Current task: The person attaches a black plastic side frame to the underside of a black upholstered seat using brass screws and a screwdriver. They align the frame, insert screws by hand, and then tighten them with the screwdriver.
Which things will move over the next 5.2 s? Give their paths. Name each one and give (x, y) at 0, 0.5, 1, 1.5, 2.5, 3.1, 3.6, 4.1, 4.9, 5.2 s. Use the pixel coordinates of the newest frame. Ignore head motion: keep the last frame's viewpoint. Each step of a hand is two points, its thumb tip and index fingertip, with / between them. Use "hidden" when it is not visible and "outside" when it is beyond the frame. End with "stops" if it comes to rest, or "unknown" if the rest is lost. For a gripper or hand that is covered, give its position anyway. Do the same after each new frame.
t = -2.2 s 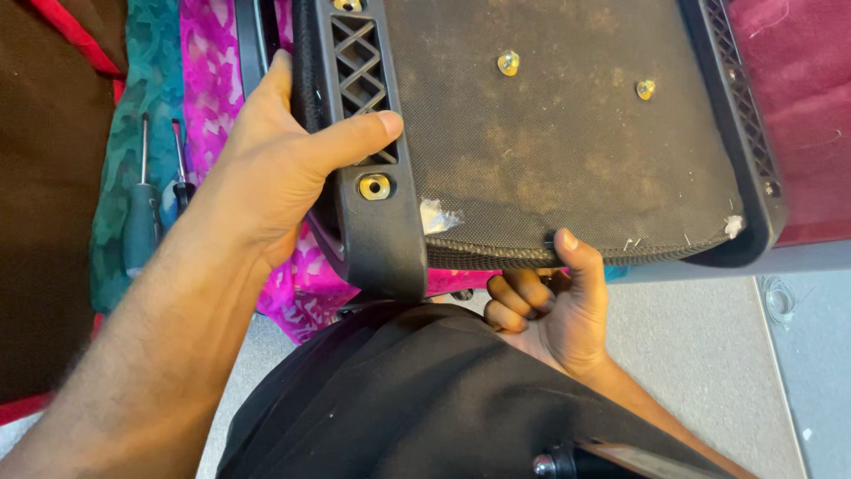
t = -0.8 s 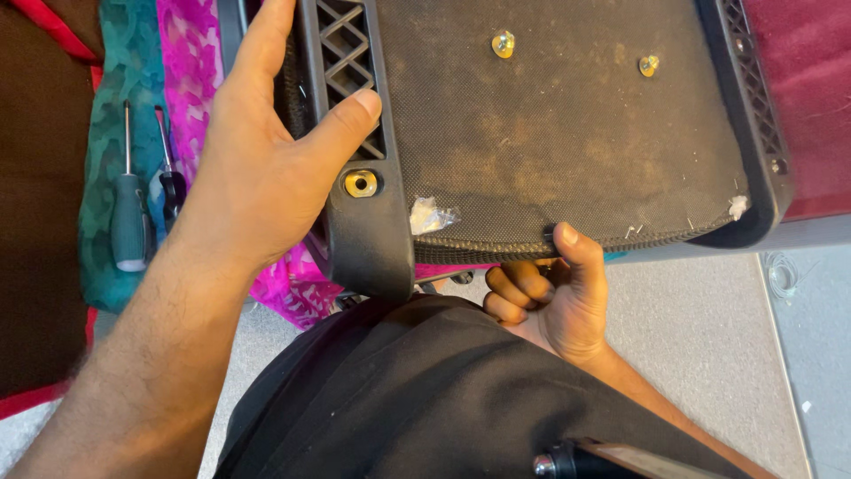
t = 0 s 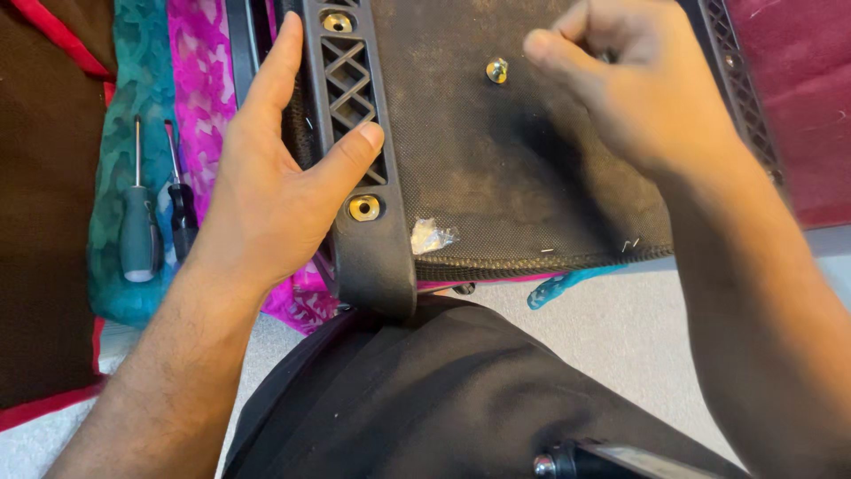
black plastic lattice side frame: (351, 106) (343, 93) stops
brass screw: hidden (535, 14) (558, 25) (559, 17) (359, 209) (352, 213) (359, 199) stops
brass screw: hidden hidden (506, 27) (616, 57) stops
brass screw: hidden hidden (516, 21) (606, 47) stops
right hand: (537, 52)/(552, 67) (507, 29)/outside (530, 36)/(520, 3) (569, 15)/outside (364, 215)/(351, 190) (361, 229)/(360, 188) (341, 217)/(371, 188) (344, 225)/(386, 191) (340, 219)/(379, 197) (359, 220)/(372, 202)

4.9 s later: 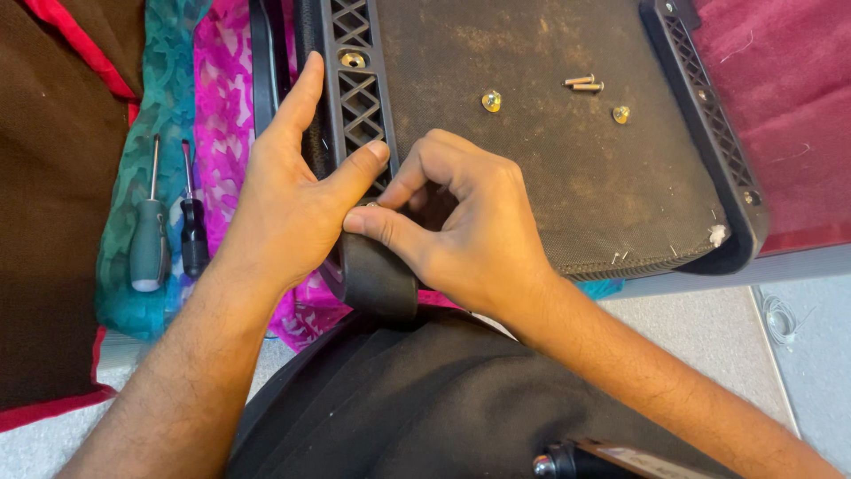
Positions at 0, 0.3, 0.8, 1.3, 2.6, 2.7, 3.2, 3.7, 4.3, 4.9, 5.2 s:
black plastic lattice side frame: (360, 117) (358, 115) (361, 115) (361, 114) (359, 114) (360, 113) (360, 115) (360, 115) (363, 118) (360, 131) (359, 138)
brass screw: (371, 206) (371, 206) (370, 205) (372, 208) (366, 212) (370, 205) (371, 210) (366, 212) (368, 217) (369, 222) (369, 242)
left hand: (380, 152)/(318, 55) (376, 150)/(317, 52) (379, 147)/(319, 49) (379, 150)/(322, 53) (378, 145)/(320, 50) (379, 145)/(320, 48) (375, 150)/(319, 56) (377, 148)/(320, 54) (380, 149)/(325, 55) (345, 73)/(363, 84) (321, 69)/(367, 93)
right hand: (352, 223)/(387, 205) (369, 224)/(381, 209) (355, 225)/(390, 209) (358, 231)/(389, 200) (377, 223)/(377, 205) (357, 219)/(387, 206) (358, 234)/(391, 210) (381, 222)/(379, 210) (360, 218)/(397, 210) (357, 239)/(380, 216) (345, 238)/(392, 107)

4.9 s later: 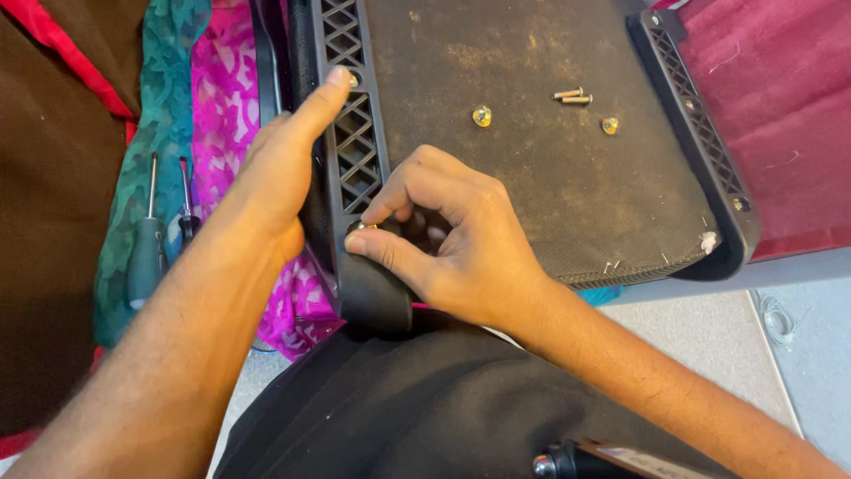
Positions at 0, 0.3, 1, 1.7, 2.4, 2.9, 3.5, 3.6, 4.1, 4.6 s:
black plastic lattice side frame: (354, 136) (352, 144) (347, 165) (348, 175) (351, 175) (353, 172) (352, 171) (351, 173) (346, 177) (355, 174)
black upholstered seat: (537, 136) (531, 138) (463, 125) (460, 140) (460, 141) (460, 119) (468, 138) (470, 138) (478, 132) (543, 131)
brass screw: (363, 228) (363, 245) (364, 281) stops
brass screw: (577, 100) (577, 100) (577, 100) (577, 100) (577, 100) (577, 100) (516, 148) (522, 147) (540, 155) (354, 86)
left hand: (337, 79)/(356, 88) (313, 75)/(360, 98) (306, 96)/(333, 103) (314, 117)/(331, 122) (298, 103)/(327, 109) (336, 103)/(343, 95) (336, 92)/(339, 85) (336, 95)/(335, 88) (330, 92)/(336, 89) (339, 90)/(343, 88)
right hand: (351, 246)/(373, 223) (339, 246)/(385, 113) (357, 225)/(367, 152) (358, 243)/(366, 164) (360, 234)/(366, 163) (425, 211)/(433, 154) (526, 162)/(533, 145) (527, 163)/(542, 151) (551, 164)/(550, 141) (370, 94)/(364, 46)

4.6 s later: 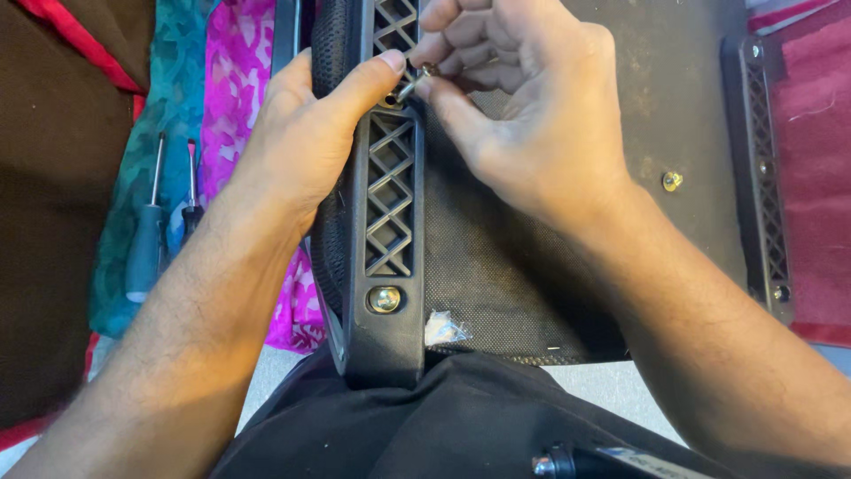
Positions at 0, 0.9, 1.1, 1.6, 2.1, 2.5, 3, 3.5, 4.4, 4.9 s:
black plastic lattice side frame: (391, 166) (392, 163) (392, 161) (391, 158) (389, 158) (387, 155) (389, 150) stops
black upholstered seat: (638, 153) (641, 132) stops
brass screw: (412, 85) (387, 100) (387, 84) (389, 91) (389, 95) (387, 96) hidden hidden hidden (393, 86)
left hand: (387, 63)/(391, 58) (362, 37)/(389, 60) (358, 37)/(386, 62) (358, 32)/(385, 64) (356, 31)/(386, 57) (355, 27)/(384, 53) (353, 23)/(385, 45) (351, 19)/(384, 42) (349, 16)/(384, 39) (359, 18)/(382, 41)
right hand: (424, 77)/(428, 13) (404, 86)/(391, 46) (393, 97)/(401, 63) (404, 107)/(414, 65) (404, 101)/(403, 84) (400, 101)/(398, 84) (384, 93)/(398, 79) (368, 80)/(396, 71) (371, 84)/(402, 71) (380, 99)/(428, 79)

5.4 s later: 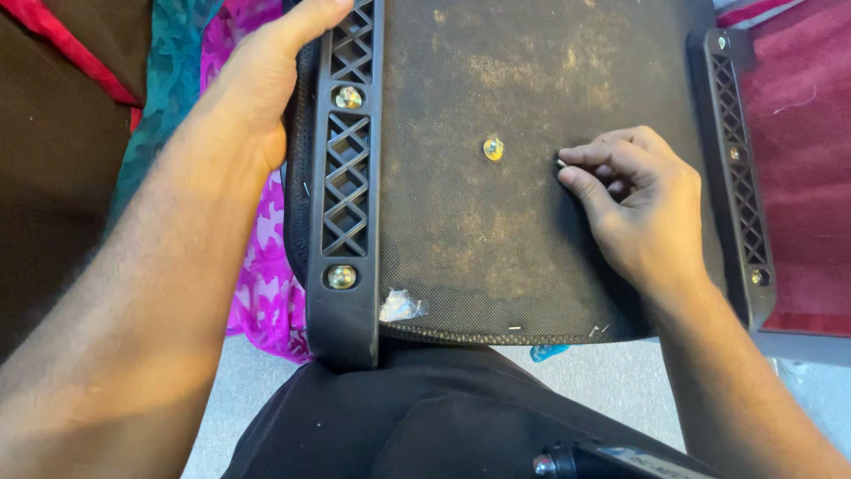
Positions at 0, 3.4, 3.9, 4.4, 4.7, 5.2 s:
black plastic lattice side frame: (347, 153) (364, 170) (361, 166) (367, 163) (367, 157) (368, 150)
black upholstered seat: (535, 146) (531, 173) (548, 165) stops
left hand: (340, 6)/(371, 31) (381, 6)/outside outside (393, 0)/(373, 18) (396, 4)/(373, 22) (401, 3)/(395, 31)

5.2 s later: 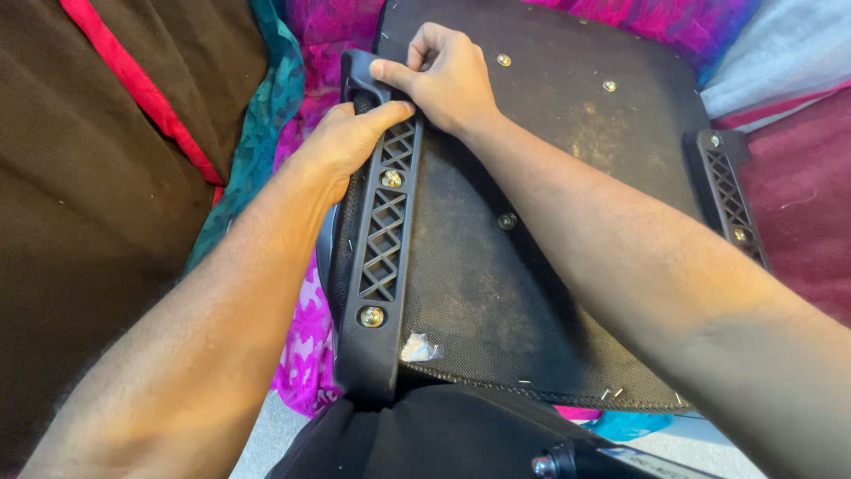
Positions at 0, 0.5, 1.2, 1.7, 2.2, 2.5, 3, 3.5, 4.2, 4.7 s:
left hand: (409, 106)/(407, 125) (407, 111)/(407, 128) (405, 107)/(408, 131) (401, 98)/(410, 126) (400, 138)/(400, 151) stops
right hand: (390, 72)/(414, 71) (389, 62)/(395, 65) (407, 45)/(420, 80) (410, 46)/(411, 66) (412, 69)/(407, 57) (404, 73)/(403, 68) (421, 70)/(412, 67) (419, 39)/(408, 49) (425, 19)/(409, 52) (436, 13)/(421, 78)

